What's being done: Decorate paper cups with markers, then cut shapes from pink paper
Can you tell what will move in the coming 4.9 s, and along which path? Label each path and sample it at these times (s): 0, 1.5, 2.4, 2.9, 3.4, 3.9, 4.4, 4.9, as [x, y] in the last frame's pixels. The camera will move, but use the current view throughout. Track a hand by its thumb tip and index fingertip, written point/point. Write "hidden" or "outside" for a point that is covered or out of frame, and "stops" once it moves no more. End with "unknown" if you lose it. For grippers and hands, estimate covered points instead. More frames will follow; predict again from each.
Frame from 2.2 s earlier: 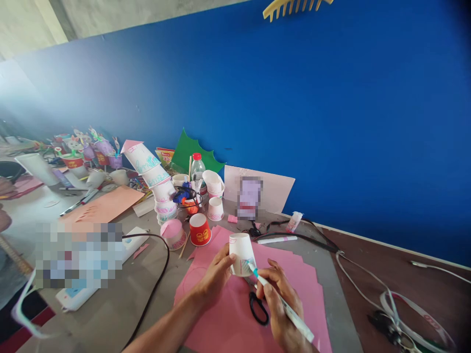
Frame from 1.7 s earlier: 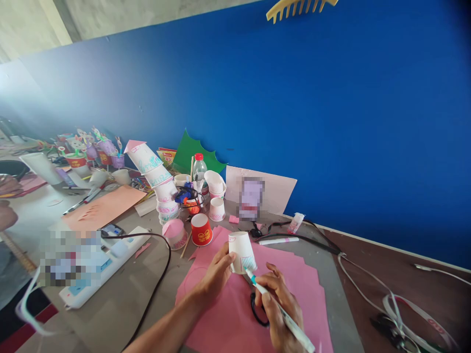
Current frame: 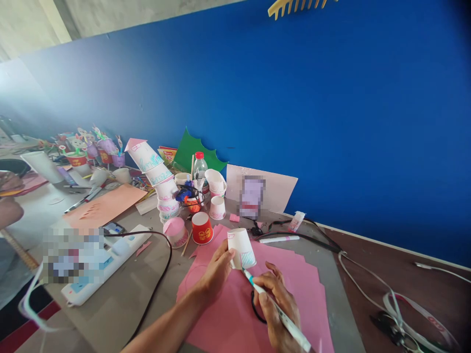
white marker with teal tip: [277, 310] [285, 299] [285, 301] [278, 286] [275, 293] [278, 291] [285, 288] [284, 290]
left hand: [235, 249]/[243, 236] [233, 248]/[240, 234] [234, 247]/[241, 236] [234, 243]/[243, 251] [234, 249]/[246, 250] [246, 263]/[258, 261] [241, 258]/[253, 247] [245, 262]/[256, 248]
right hand: [261, 288]/[253, 288] [270, 278]/[260, 277] [270, 279]/[260, 279] [269, 276]/[264, 261] [266, 285]/[264, 264] [270, 284]/[266, 263] [277, 277]/[269, 261] [270, 275]/[265, 265]

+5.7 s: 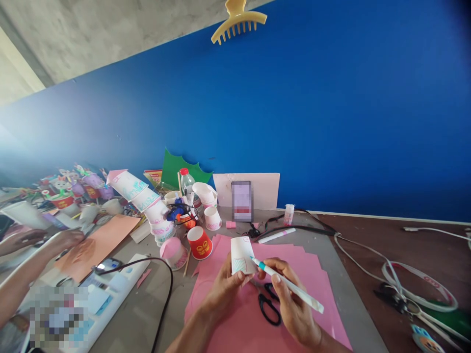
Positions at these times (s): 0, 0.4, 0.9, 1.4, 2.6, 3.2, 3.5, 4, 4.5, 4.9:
left hand: [244, 272]/[254, 258] [245, 273]/[254, 255] [247, 273]/[254, 261] [248, 273]/[254, 257] [245, 273]/[252, 256] [242, 268]/[250, 252] [243, 268]/[250, 250] stops
right hand: [276, 272]/[263, 265] [274, 274]/[263, 268] [270, 275]/[260, 274] [267, 274]/[258, 277] [276, 267]/[265, 269] [274, 265]/[264, 267] stops

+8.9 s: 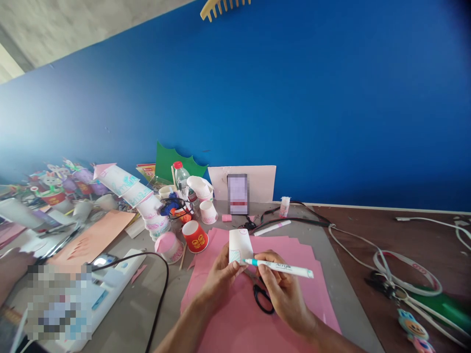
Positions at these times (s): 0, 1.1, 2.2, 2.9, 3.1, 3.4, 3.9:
right hand: [259, 261]/[252, 264] [265, 256]/[258, 266] [264, 256]/[259, 266] [268, 253]/[260, 255] [267, 254]/[259, 256] [265, 256]/[257, 259] [263, 258]/[254, 261]

